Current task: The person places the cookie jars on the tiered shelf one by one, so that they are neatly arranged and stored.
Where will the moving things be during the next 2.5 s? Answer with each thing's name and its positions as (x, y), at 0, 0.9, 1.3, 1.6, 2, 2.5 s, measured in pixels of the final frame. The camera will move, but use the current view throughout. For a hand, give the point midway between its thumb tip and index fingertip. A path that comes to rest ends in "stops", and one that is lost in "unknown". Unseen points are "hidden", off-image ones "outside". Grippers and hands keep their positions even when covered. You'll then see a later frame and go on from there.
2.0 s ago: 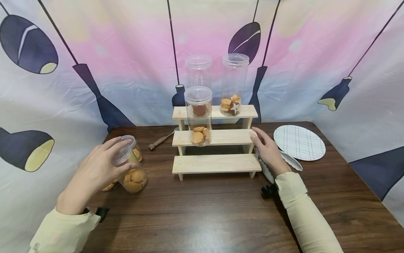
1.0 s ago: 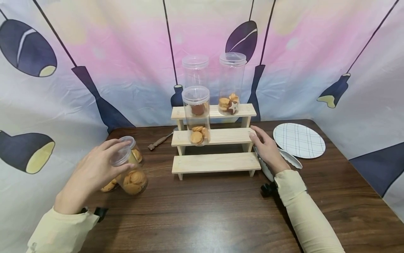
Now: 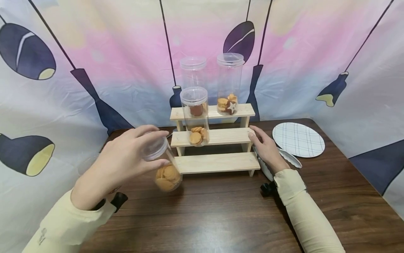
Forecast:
tall clear jar of round cookies: (162, 164) (229, 139) (234, 128) (232, 120) (232, 117) (232, 116)
left hand: (163, 149) (239, 124) (245, 114) (242, 103) (241, 98) (243, 97)

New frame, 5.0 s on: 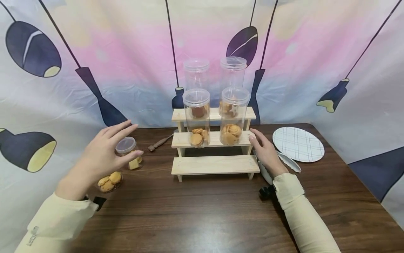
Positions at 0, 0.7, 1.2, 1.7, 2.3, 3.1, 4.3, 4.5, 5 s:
short wide clear cookie jar: (106, 176) (106, 176) (103, 173) (104, 174) (104, 173) (106, 173) (144, 165) (156, 161) (181, 159)
left hand: (133, 141) (99, 158) (100, 160) (102, 162) (103, 162) (103, 162) (142, 159) (154, 156) (181, 156)

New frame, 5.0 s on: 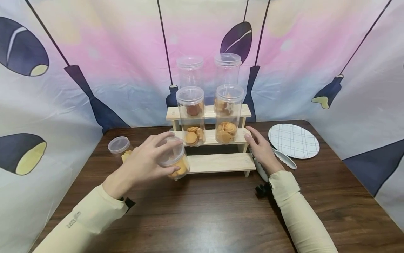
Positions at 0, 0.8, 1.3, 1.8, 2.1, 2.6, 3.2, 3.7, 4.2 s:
short wide clear cookie jar: (174, 159) (193, 159) stops
left hand: (175, 156) (196, 155) (199, 154) (198, 153) (198, 153) (198, 154) (173, 152) (136, 141) (124, 142)

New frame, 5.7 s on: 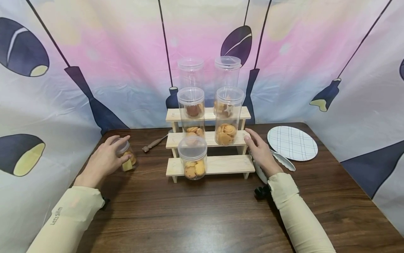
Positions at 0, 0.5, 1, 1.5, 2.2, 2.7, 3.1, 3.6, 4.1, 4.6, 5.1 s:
small clear jar with yellow biscuits: (125, 155) (125, 155) (126, 159) (136, 169) (166, 184) (202, 187) (226, 171) (232, 157) stops
left hand: (124, 146) (124, 146) (124, 149) (137, 159) (167, 179) (206, 185) (231, 169) (238, 154) stops

